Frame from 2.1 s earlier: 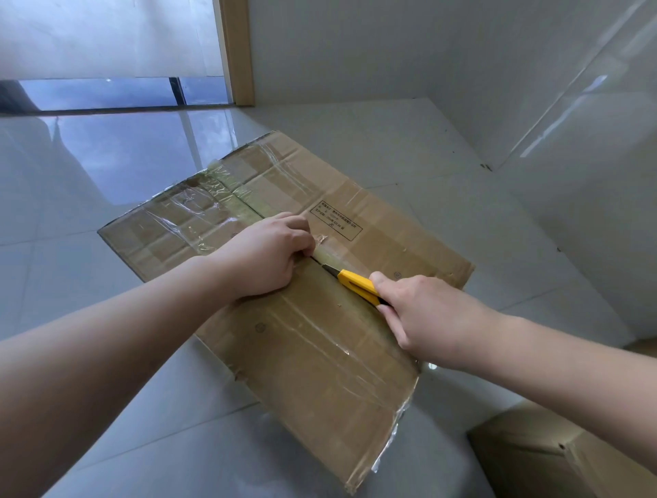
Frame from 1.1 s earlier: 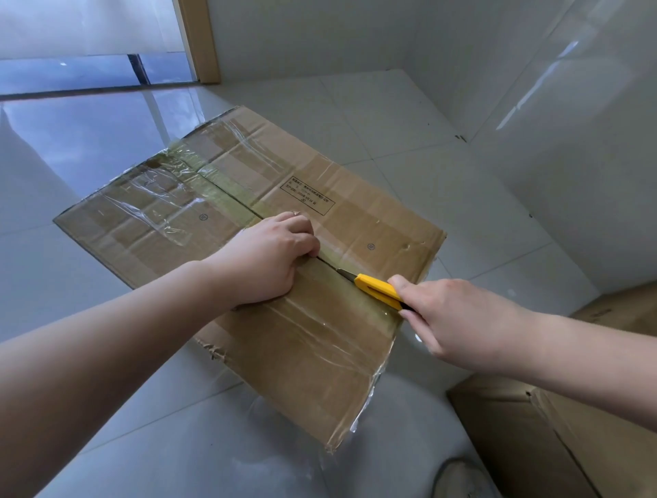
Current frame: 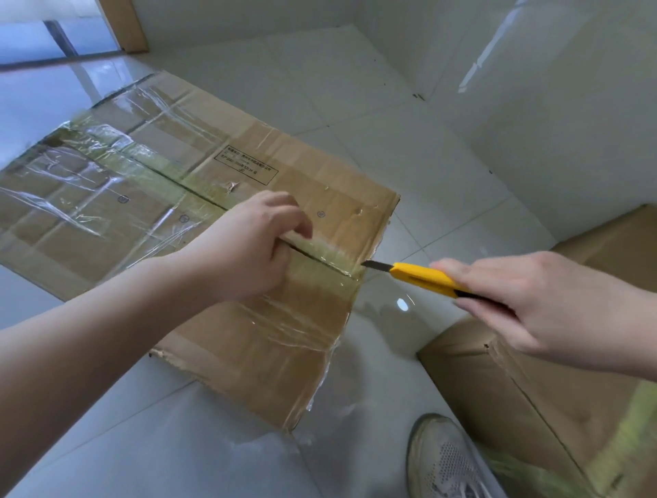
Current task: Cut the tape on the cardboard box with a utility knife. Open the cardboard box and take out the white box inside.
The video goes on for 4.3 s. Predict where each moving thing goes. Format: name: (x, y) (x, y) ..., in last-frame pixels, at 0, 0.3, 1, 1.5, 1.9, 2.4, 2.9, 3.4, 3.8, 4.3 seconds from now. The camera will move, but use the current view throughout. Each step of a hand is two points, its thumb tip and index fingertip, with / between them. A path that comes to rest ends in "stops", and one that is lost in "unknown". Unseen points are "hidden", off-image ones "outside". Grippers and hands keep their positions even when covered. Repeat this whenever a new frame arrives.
yellow utility knife: (439, 281) (367, 248) (357, 227) (454, 168) (478, 189) (482, 217) (484, 207) (490, 183) hidden hidden
worn cardboard box with stamp: (210, 226) (210, 226) (210, 226) (210, 226) (210, 226) (210, 226) (210, 226) (230, 247) (218, 248) (192, 276)
left hand: (278, 235)/(309, 237) (395, 227)/(368, 255) (376, 201)/(342, 247) (426, 157)/(426, 135) (443, 183)/(446, 169) (448, 184)/(453, 174) (288, 136)/(299, 154) (209, 202)/(232, 212) (131, 102)/(158, 135) (44, 366)/(112, 321)
right hand: (455, 304)/(427, 274) (379, 245)/(414, 248) (387, 237)/(348, 193) (458, 178)/(458, 168) (488, 196)/(488, 195) (489, 217)/(491, 220) (361, 113)/(359, 114) (235, 180)/(231, 177) (184, 207)/(197, 202) (122, 393)/(156, 316)

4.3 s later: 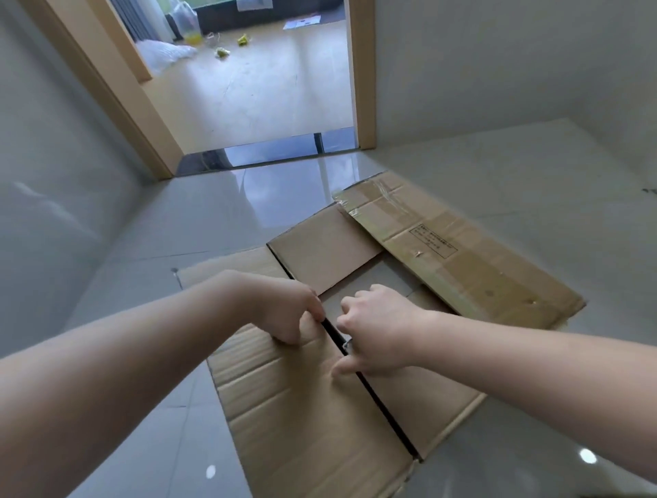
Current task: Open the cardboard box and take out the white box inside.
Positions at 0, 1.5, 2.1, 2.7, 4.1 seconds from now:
worn cardboard box with stamp: (364, 313) (368, 283) (367, 272) (379, 281) (421, 206)
white box: (375, 281) (375, 281) (375, 281) (375, 281) (362, 300)
left hand: (292, 334)/(321, 324) (328, 270)/(320, 278) (288, 201)/(285, 157) (307, 204)/(294, 168) (347, 279)/(295, 262)
right hand: (324, 368)/(348, 330) (441, 248)/(456, 214) (350, 236)/(360, 217) (355, 266)/(364, 223) (386, 272)/(404, 257)

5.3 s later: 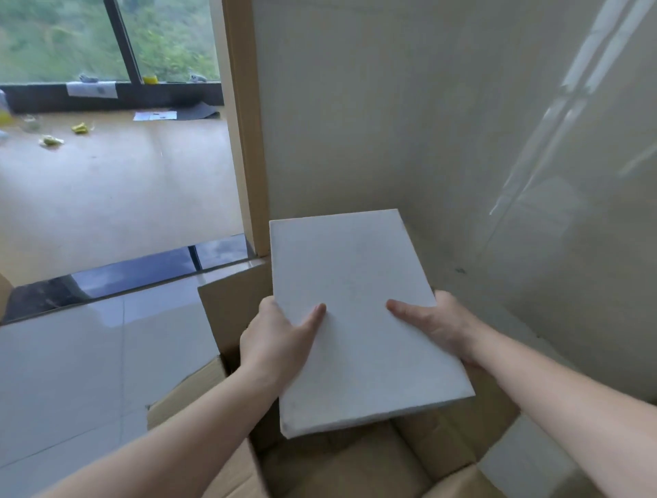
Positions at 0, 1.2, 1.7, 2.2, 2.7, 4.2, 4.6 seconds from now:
white box: (357, 320) (387, 212) (357, 254) (350, 275) (334, 261) (324, 238) (324, 238)
left hand: (320, 301)/(292, 302) (353, 177)/(347, 169) (327, 219)/(326, 216) (331, 228)/(328, 216) (333, 226)/(332, 219) (372, 393)/(362, 369) (317, 435)/(306, 409)
right hand: (387, 307)/(389, 301) (371, 199)/(388, 202) (333, 234)/(348, 238) (332, 246)/(339, 260) (353, 237)/(351, 238) (441, 382)/(449, 362) (435, 426)/(451, 386)

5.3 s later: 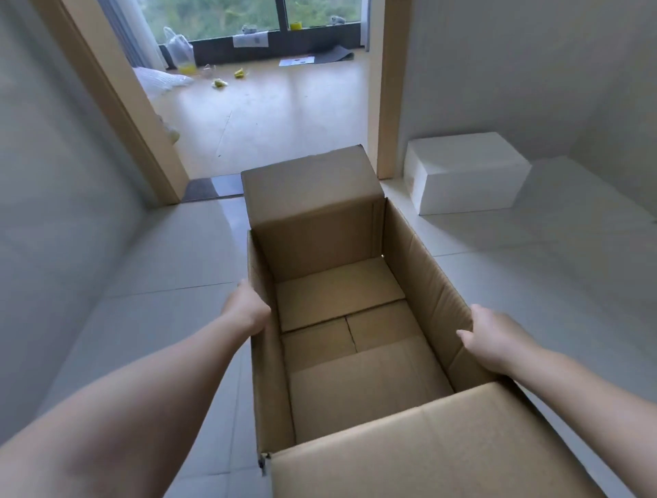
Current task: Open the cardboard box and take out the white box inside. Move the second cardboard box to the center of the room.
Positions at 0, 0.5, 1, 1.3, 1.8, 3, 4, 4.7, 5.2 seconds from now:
worn cardboard box with stamp: (354, 339) (225, 343) (110, 370) (88, 368) (88, 368) hidden hidden hidden hidden
cardboard box with shipping label: hidden hidden hidden hidden hidden outside outside outside (558, 474)
left hand: (254, 309)/(246, 289) (128, 315)/(122, 303) outside (61, 324)/(53, 304) (216, 231)/(218, 212) outside outside outside (605, 361)/(557, 315)
right hand: (458, 327)/(470, 324) (305, 338)/(308, 334) (163, 404)/(186, 336) (101, 438)/(154, 364) (216, 327)/(248, 312) outside outside outside outside

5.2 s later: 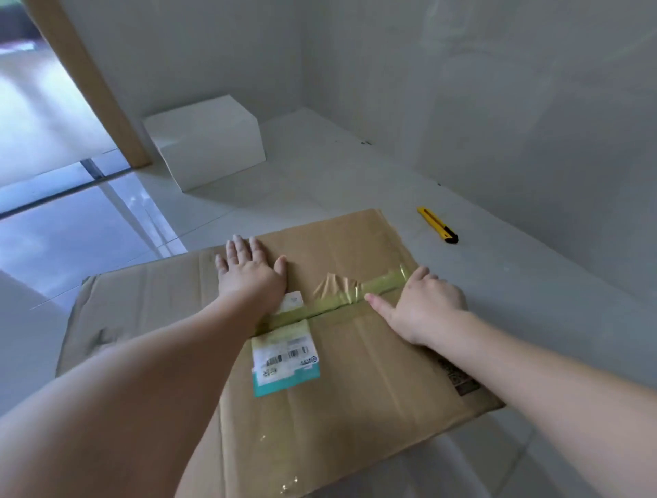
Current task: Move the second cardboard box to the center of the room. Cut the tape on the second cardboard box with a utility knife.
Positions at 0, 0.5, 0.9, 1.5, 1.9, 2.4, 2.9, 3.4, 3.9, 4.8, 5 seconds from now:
yellow utility knife: (437, 225) (437, 225) (437, 225) (440, 224) (439, 224) (433, 221) (499, 222) (435, 262) (427, 266) (463, 296) (472, 302)
cardboard box with shipping label: (262, 354) (281, 331) (292, 317) (295, 300) (295, 298) (292, 298) (297, 318) (278, 319) (277, 323) (273, 328) (273, 331)
left hand: (278, 254)/(249, 234) (383, 227)/(360, 204) (382, 223)/(366, 204) (385, 223)/(368, 200) (384, 222)/(368, 199) (382, 222)/(366, 199) (378, 224)/(359, 208) (328, 235)/(316, 229) (335, 231)/(324, 213) (338, 238)/(321, 214) (339, 238)/(321, 214)
right hand: (371, 294)/(429, 261) (389, 254)/(413, 278) (444, 234)/(446, 226) (444, 238)/(448, 236) (443, 236)/(446, 234) (430, 233)/(427, 229) (512, 235)/(499, 247) (443, 259)/(432, 249) (432, 266)/(422, 251) (461, 297)/(448, 277) (471, 303)/(456, 282)

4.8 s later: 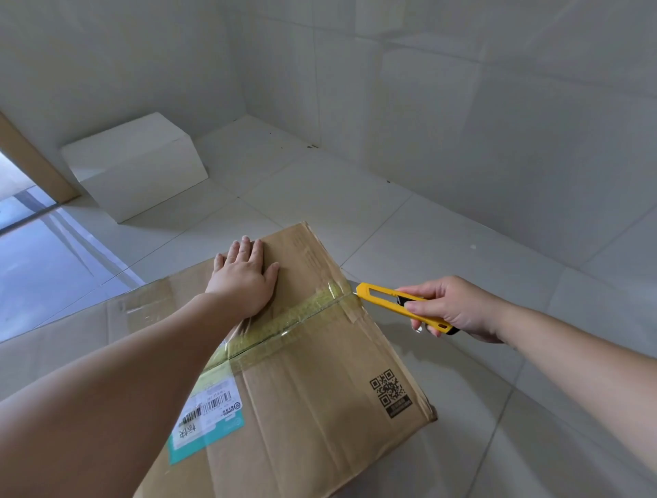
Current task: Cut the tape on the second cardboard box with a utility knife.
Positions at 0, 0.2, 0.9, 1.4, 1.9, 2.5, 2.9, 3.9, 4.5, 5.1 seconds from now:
yellow utility knife: (406, 307) (414, 312) (425, 334) (425, 348) (433, 340) (430, 338) (436, 335) (353, 391) (334, 343) (307, 327)
cardboard box with shipping label: (216, 370) (216, 373) (214, 373) (209, 374) (213, 376) (216, 379) (217, 384) (201, 397) (210, 361) (209, 363)
left hand: (275, 260)/(257, 236) (277, 260)/(257, 236) (279, 259)/(261, 240) (284, 255)/(270, 235) (289, 259)/(278, 243) (328, 283)/(359, 283) (344, 299)/(373, 315) (252, 255)/(250, 259) (158, 254)/(149, 256) (154, 257)/(147, 266)
right hand: (404, 307)/(390, 288) (414, 313)/(398, 293) (423, 333)/(410, 309) (423, 346)/(409, 326) (429, 365)/(422, 342) (424, 356)/(429, 353) (433, 353)/(436, 350) (390, 487)/(340, 366) (325, 362)/(357, 367) (291, 341)/(308, 359)

